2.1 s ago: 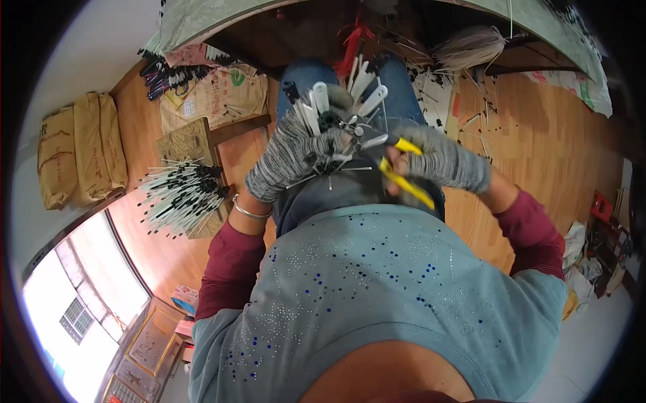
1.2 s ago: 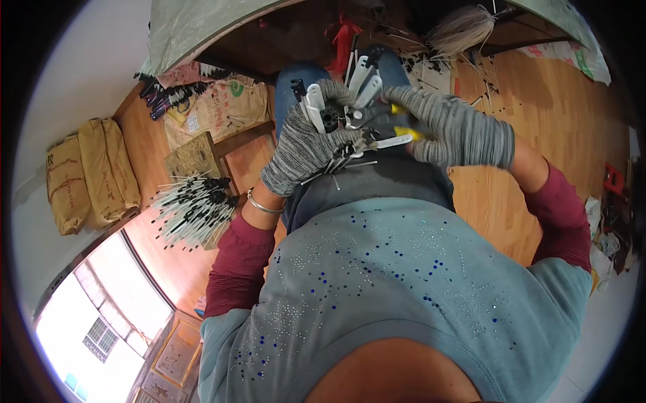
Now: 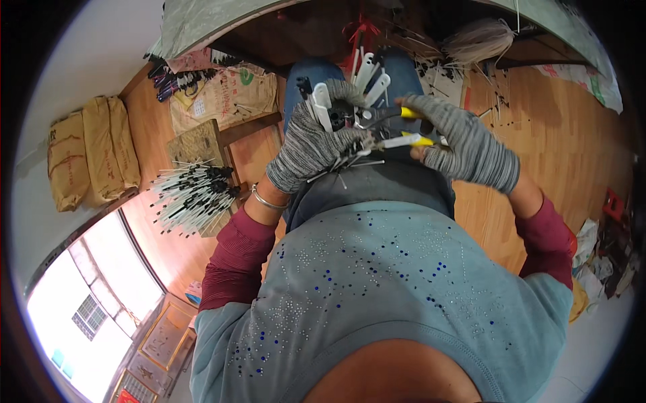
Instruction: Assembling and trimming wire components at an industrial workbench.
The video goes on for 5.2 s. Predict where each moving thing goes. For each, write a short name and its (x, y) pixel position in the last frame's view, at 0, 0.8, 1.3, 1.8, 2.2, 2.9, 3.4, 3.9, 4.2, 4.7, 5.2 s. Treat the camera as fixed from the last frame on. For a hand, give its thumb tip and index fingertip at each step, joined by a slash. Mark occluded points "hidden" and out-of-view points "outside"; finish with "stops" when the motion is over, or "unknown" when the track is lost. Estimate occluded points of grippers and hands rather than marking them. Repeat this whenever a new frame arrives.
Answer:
yellow-handled cutting pliers: (403, 123) (426, 130) (430, 146) (419, 120) (423, 148) (432, 156) (422, 180) (432, 135) (430, 139) (421, 121) (398, 27)
single white-and-black umbrella rib assembly: (348, 121) (380, 116) (391, 122) (385, 111) (394, 127) (402, 137) (412, 177) (381, 111) (390, 125) (382, 92) (200, 186)
left hand: (383, 147)/(364, 111) (411, 147)/(394, 109) (413, 150)/(401, 114) (409, 138)/(392, 104) (408, 155)/(400, 125) (409, 164)/(410, 134) (419, 180)/(424, 147) (397, 149)/(390, 114) (402, 156)/(396, 127) (400, 109)/(386, 89) (200, 190)/(203, 176)
right hand: (420, 173)/(414, 128) (440, 145)/(423, 115) (446, 169)/(428, 167) (427, 154)/(422, 113) (427, 173)/(416, 154) (435, 186)/(426, 177) (422, 175)/(408, 173) (436, 163)/(435, 157) (436, 169)/(440, 162) (416, 139)/(414, 121) (387, 65)/(377, 40)

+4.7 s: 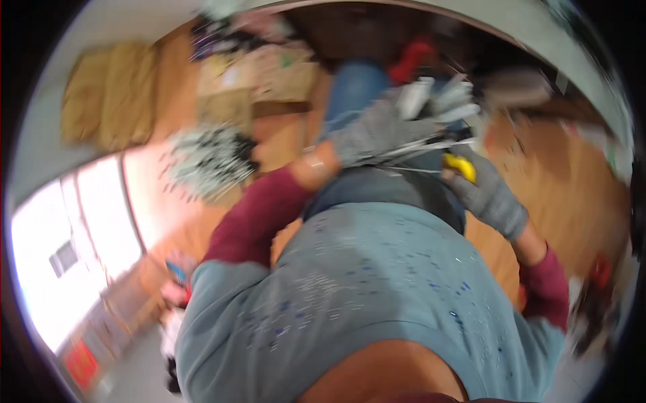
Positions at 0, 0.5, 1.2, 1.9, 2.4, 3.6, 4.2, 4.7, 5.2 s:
yellow-handled cutting pliers: (456, 163) (455, 65) outside (456, 9) stops
single white-and-black umbrella rib assembly: (429, 123) (206, 164) hidden hidden hidden hidden hidden hidden hidden
red plastic tying string: hidden hidden hidden hidden hidden hidden hidden (456, 194) (419, 129)
left hand: (443, 146)/(433, 121) (204, 168)/(211, 155) (159, 202)/(172, 194) (236, 132)/(240, 124) (237, 125)/(245, 116) (249, 100)/(245, 100) outside outside (403, 146)/(405, 140)
right hand: (453, 181)/(453, 162) (448, 99)/(444, 70) (462, 2)/outside (429, 5)/outside (370, 5)/outside (490, 120)/(490, 116) (434, 82)/(435, 83) (464, 228)/(462, 227) (438, 151)/(436, 149)

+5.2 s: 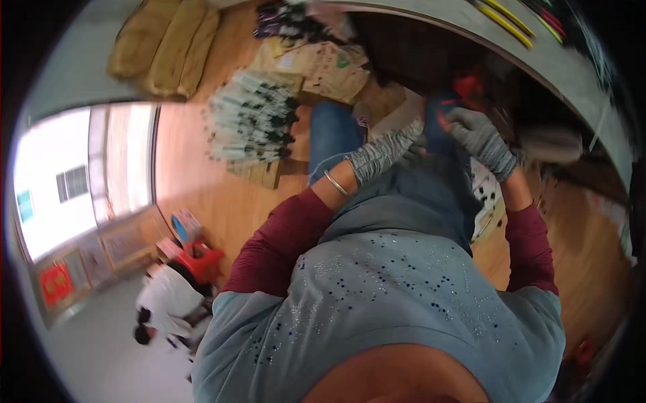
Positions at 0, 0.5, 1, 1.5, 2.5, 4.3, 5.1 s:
large bundle of white-and-black umbrella ribs: (250, 116) (250, 116) (250, 116) (250, 116) (364, 109) (420, 248) (384, 194)
red plastic tying string: (442, 121) (230, 172) (207, 170) (235, 132) hidden (470, 154) (310, 156)
left hand: (424, 133)/(428, 130) (216, 173)/(226, 167) (191, 207)/(195, 201) (233, 173)/(240, 168) (337, 147)/(348, 135) (410, 236)/(420, 229) (344, 191)/(351, 203)
right hand: (456, 143)/(455, 143) (261, 186)/(271, 178) (243, 98)/(239, 108) (245, 67)/(253, 67) (388, 90)/(371, 82) (527, 148)/(498, 149) (372, 169)/(364, 174)

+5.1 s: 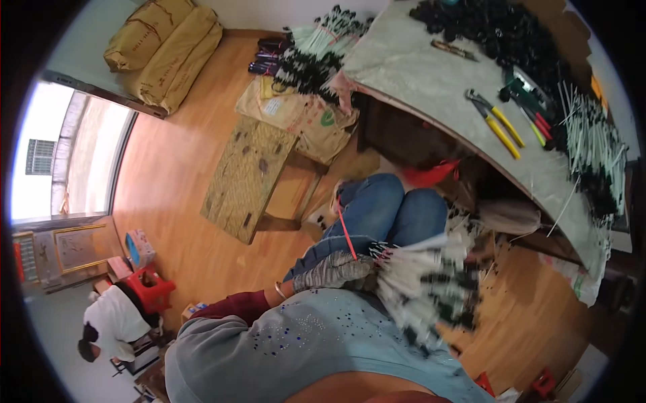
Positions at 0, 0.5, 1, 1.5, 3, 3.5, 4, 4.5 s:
large bundle of white-and-black umbrella ribs: (424, 282) (432, 239) (407, 299) (405, 296) (419, 292) (416, 286) (416, 285) (419, 293)
red plastic tying string: (347, 234) (423, 200) (380, 243) (349, 245) (410, 262) (418, 252) (417, 253) (396, 243)
left hand: (381, 275)/(383, 286) (454, 263)/(455, 264) (399, 268)/(396, 279) (375, 271)/(376, 266) (424, 244)/(419, 255) (410, 243)/(421, 237) (390, 254)/(389, 258) (381, 235)/(388, 258)
right hand: (418, 259)/(404, 260) (470, 236)/(465, 246) (410, 284)/(406, 283) (376, 291)/(373, 279) (438, 259)/(433, 263) (429, 250)/(416, 253) (439, 250)/(435, 260) (415, 243)/(409, 255)

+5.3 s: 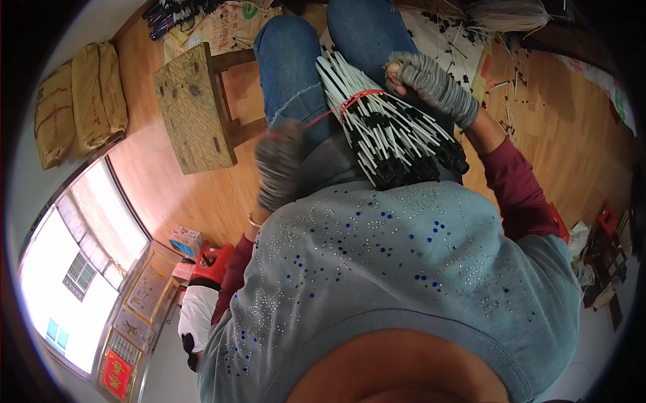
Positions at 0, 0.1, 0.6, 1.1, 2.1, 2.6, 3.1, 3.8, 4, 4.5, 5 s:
red plastic tying string: (348, 103) (345, 101) (342, 104) (349, 93) (343, 94) stops
left hand: (296, 135)/(292, 133) (264, 108)/(271, 109) (323, 174)/(329, 161) (341, 91)/(354, 82) (343, 82)/(349, 81) (335, 84)/(341, 79) (340, 92)/(341, 85) (338, 88)/(334, 81) (338, 91)/(332, 87) (341, 104)/(335, 101) (336, 100)/(331, 95)
right hand: (397, 76)/(403, 94) (400, 81)/(401, 99) (401, 76)/(399, 92) (401, 73)/(401, 92) (351, 69)/(353, 67) (362, 93)/(363, 91) (351, 88)/(350, 85) (348, 80)/(347, 80) (348, 78)/(347, 79) (346, 86)/(341, 86) (347, 88)/(347, 85)

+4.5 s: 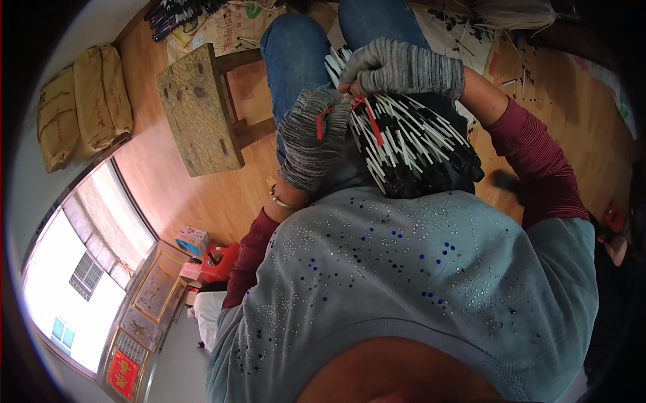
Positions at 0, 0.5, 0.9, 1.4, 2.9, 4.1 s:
large bundle of white-and-black umbrella ribs: (402, 134) (403, 133) (404, 133) (399, 134) (393, 133) (103, 168)
red plastic tying string: (358, 102) (357, 100) (359, 107) (366, 106) (356, 103) (143, 201)
left hand: (355, 111)/(349, 107) (350, 106)/(345, 100) (348, 106)/(342, 101) (352, 105)/(347, 97) (361, 151)/(355, 139) (157, 147)/(95, 176)
right hand: (361, 92)/(355, 91) (362, 94)/(361, 90) (361, 93)/(363, 90) (358, 96)/(361, 96) (365, 88)/(366, 81) (69, 133)/(80, 147)

